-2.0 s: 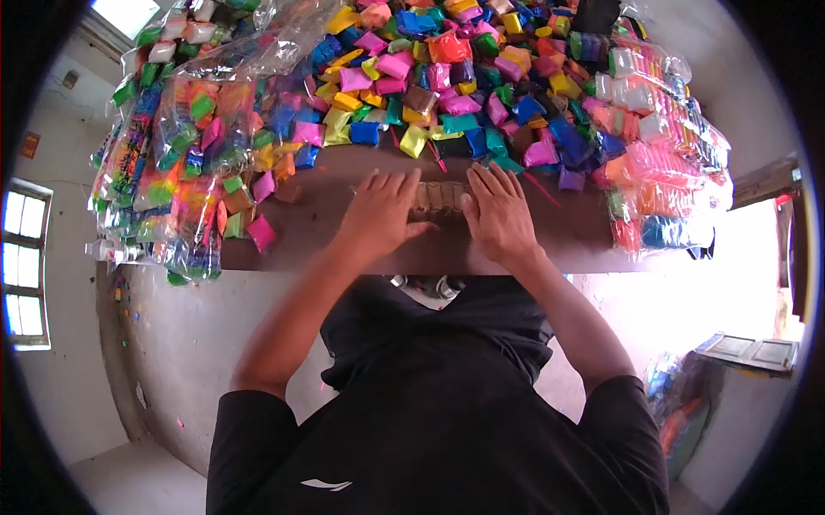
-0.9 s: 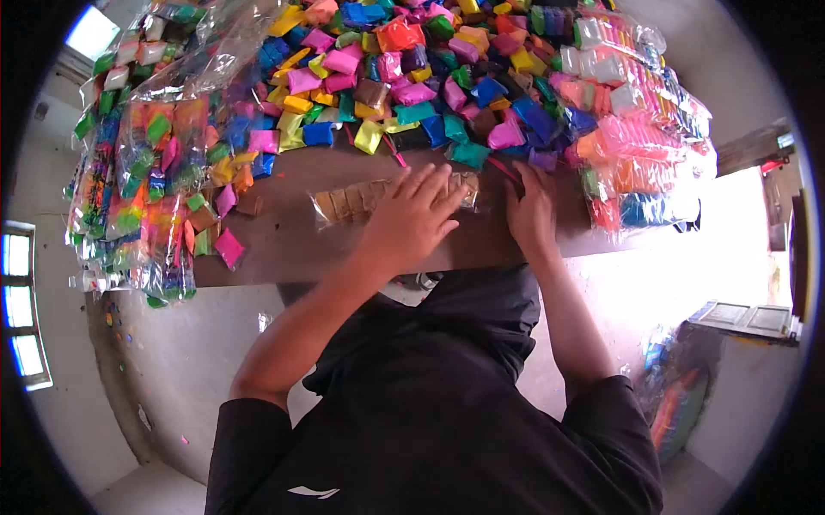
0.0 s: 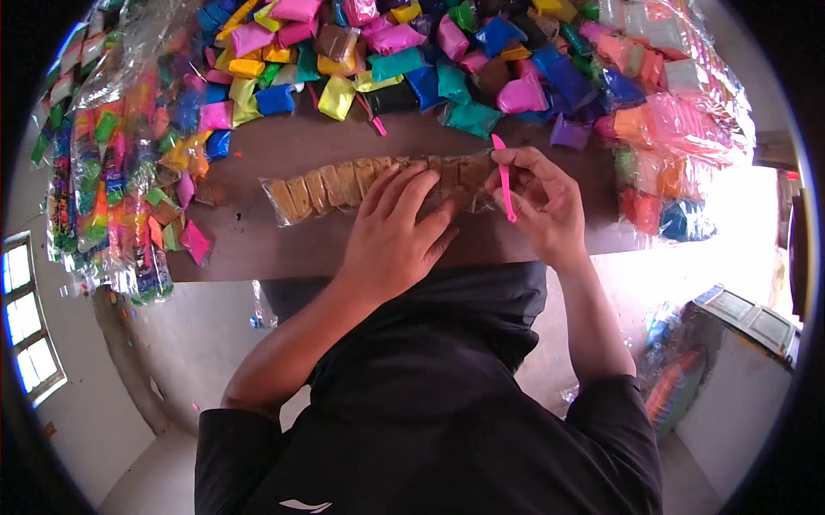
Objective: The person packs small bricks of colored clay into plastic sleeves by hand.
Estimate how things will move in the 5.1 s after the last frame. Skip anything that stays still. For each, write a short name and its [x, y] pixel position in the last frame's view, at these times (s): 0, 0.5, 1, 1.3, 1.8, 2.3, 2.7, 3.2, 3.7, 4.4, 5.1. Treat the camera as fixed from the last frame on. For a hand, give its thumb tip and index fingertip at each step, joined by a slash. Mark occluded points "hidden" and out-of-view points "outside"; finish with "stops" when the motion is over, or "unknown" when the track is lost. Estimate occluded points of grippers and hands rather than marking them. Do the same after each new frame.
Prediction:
clear sleeve of brown clay bricks: [380, 183] [382, 181] [383, 179] [382, 179] [382, 179] [379, 178] [365, 181] [360, 201] [344, 195] [344, 187] [359, 180]
pink plastic clay knife: [504, 178] [488, 164] [486, 168] [487, 164] [488, 165] [490, 171] [471, 183] [488, 202] [409, 175] [376, 176] [482, 142]
left hand: [447, 232]/[449, 203] [437, 220]/[451, 201] [435, 215]/[449, 204] [435, 214]/[447, 202] [439, 217]/[446, 200] [434, 215]/[446, 204] [359, 211]/[338, 156] [304, 229]/[288, 179] [341, 226]/[320, 161] [357, 250]/[338, 197] [275, 195]/[277, 173]
right hand: [498, 177]/[492, 161] [482, 177]/[472, 163] [480, 185]/[473, 176] [481, 180]/[472, 174] [483, 183]/[474, 178] [487, 182]/[478, 180] [457, 211]/[451, 164] [470, 208]/[470, 170] [414, 160]/[421, 131] [392, 189]/[381, 161] [476, 156]/[467, 134]

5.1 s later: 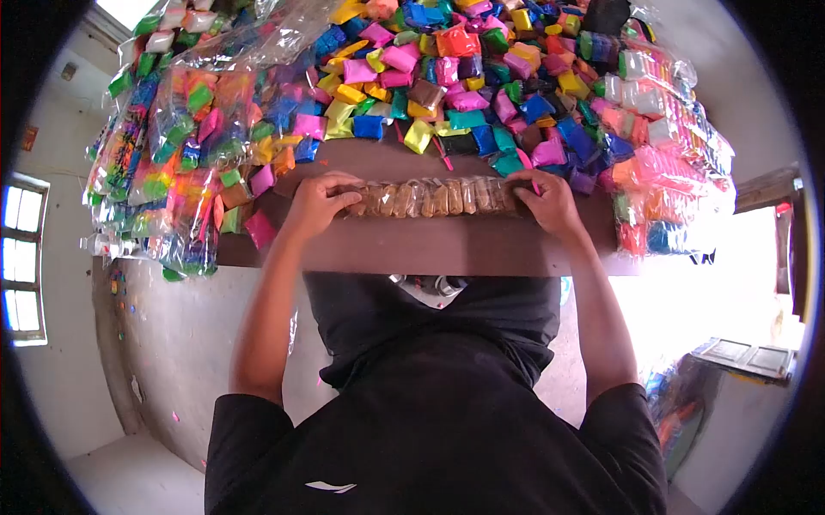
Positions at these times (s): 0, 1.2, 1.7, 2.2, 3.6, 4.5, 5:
clear sleeve of brown clay bricks: [432, 198] [460, 191] [451, 201] [453, 200] [695, 160] [702, 178] [690, 173]
pink plastic clay knife: [530, 173] [566, 187] [563, 185] [568, 171] [755, 182] [749, 201] hidden
left hand: [360, 197]/[363, 182] [358, 203]/[363, 198] [373, 196]/[373, 204] [368, 202]/[368, 200] [673, 145]/[671, 145] [692, 187]/[704, 171] [677, 189]/[695, 167]
right hand: [517, 192]/[512, 176] [552, 202]/[549, 194] [536, 196]/[534, 195] [546, 190]/[548, 180] [736, 176]/[737, 171] [736, 197]/[738, 188] [717, 182]/[717, 178]

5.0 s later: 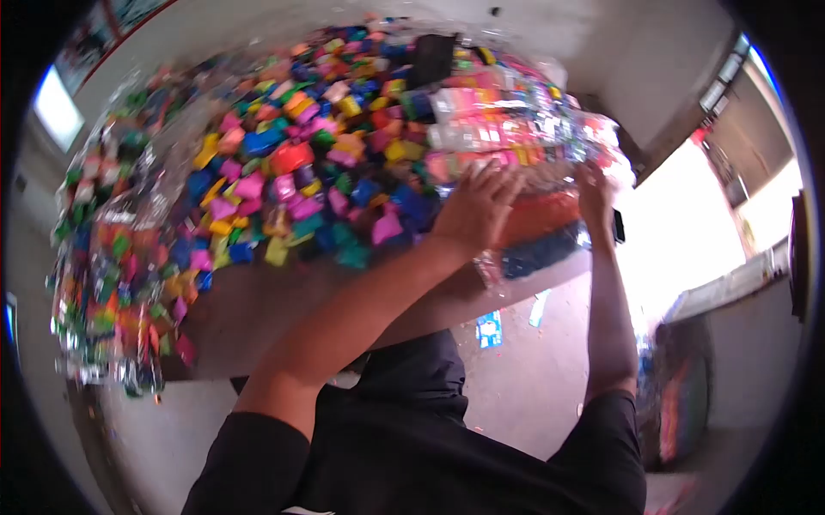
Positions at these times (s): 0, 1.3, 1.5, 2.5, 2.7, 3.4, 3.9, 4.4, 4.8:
yellow clay brick: [276, 252] [276, 252] [276, 252] [301, 316] [308, 335] [278, 337] [295, 363] [292, 362] [288, 335]
left hand: [508, 208]/[518, 176] [244, 320]/[240, 309] [248, 311]/[242, 299] [303, 326]/[296, 305] [306, 346]/[303, 330] [288, 336]/[288, 326] [295, 349]/[310, 345] [304, 354]/[312, 349] [296, 348]/[298, 330]
right hand: [580, 168]/[582, 163] [414, 273]/[408, 253] [413, 272]/[411, 245] [311, 322]/[313, 295] [313, 338]/[312, 321] [316, 355]/[314, 340] [307, 360]/[303, 347] [316, 355]/[311, 347] [327, 331]/[325, 330]

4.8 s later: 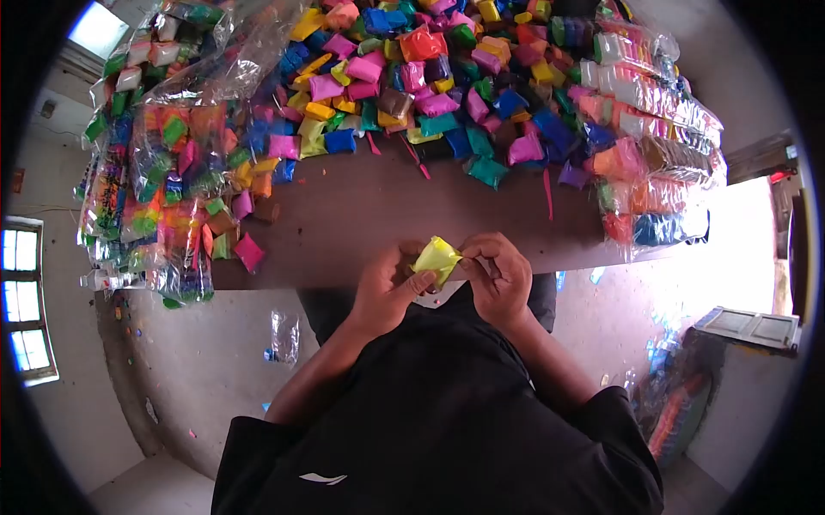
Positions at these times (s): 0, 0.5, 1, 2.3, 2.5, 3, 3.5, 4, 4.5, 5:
pink plastic clay knife: [548, 194] [548, 194] hidden [522, 208] [520, 209] [485, 262] [548, 230] [461, 263] [478, 247] [485, 233]
yellow clay brick: [437, 259] [394, 231] [313, 160] stops
pink clay brick: [437, 104] [437, 104] [430, 104] [418, 253] [421, 257] [429, 266] [426, 262] [431, 268] stops
left hand: [429, 272]/[430, 249] [390, 245]/[385, 237] [359, 190]/[354, 176] [411, 243]/[427, 238] [416, 249]/[431, 243] [438, 266]/[434, 247] [413, 240]/[434, 252] [420, 242]/[435, 259] [428, 246]/[443, 262] [426, 246]/[438, 270]
right hand: [468, 256]/[470, 256] [469, 233]/[466, 241] [441, 111]/[432, 92] [528, 219]/[532, 215] [526, 222]/[524, 209] [451, 266]/[456, 250] [532, 233]/[555, 214] [464, 268]/[467, 267] [477, 265]/[479, 265] [486, 245]/[488, 240]

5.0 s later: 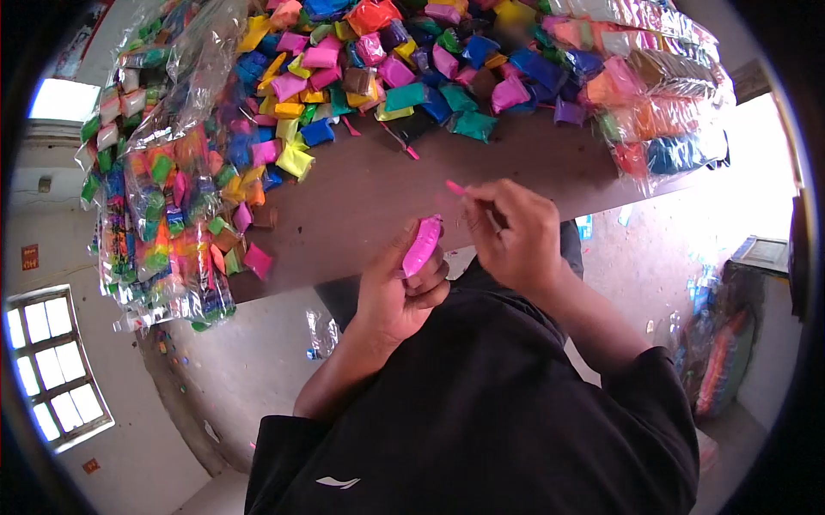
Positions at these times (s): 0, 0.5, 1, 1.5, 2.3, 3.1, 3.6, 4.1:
pink plastic clay knife: [462, 192] [466, 210] [471, 202] [449, 223] [444, 261] [443, 282] [445, 277] [437, 280]
pink clay brick: [421, 247] [428, 250] [421, 230] [424, 235] [422, 282] stops
left hand: [405, 219]/[424, 242] [412, 222]/[437, 233] [433, 237]/[426, 218] [436, 244]/[435, 224] [439, 288]/[438, 261] [440, 293]/[446, 277] [446, 291]/[447, 274] [439, 293]/[438, 270]
right hand: [472, 204]/[472, 198] [443, 229]/[449, 223] [469, 205]/[482, 208] [462, 233]/[461, 228] [460, 265]/[462, 263] [458, 285]/[457, 278] [459, 280]/[457, 272] [455, 279]/[453, 270]

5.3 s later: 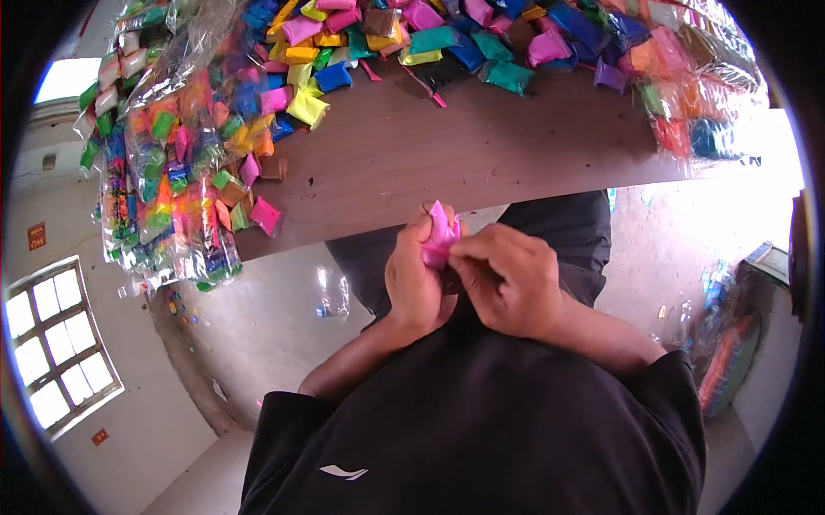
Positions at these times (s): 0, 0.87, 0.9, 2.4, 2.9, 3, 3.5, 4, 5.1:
pink plastic clay knife: [445, 250] [441, 255] [439, 257] [476, 233] [474, 252] [480, 247] [471, 220] [453, 250] [453, 250]
pink clay brick: [440, 236] [437, 238] [437, 238] [443, 253] [443, 251] [443, 253] [446, 239] [446, 246] [446, 248]
left hand: [412, 215]/[448, 209] [411, 219]/[441, 219] [410, 220]/[440, 218] [429, 254]/[436, 225] [460, 261]/[447, 244] [459, 259]/[439, 229] [414, 220]/[455, 226] [424, 220]/[452, 238] [423, 225]/[442, 220]
right hand: [459, 256]/[459, 251] [463, 253]/[463, 247] [461, 256]/[461, 251] [459, 247]/[463, 238] [460, 254]/[465, 240] [460, 251]/[462, 242] [472, 228]/[477, 222] [466, 256]/[476, 254] [468, 255]/[478, 251]

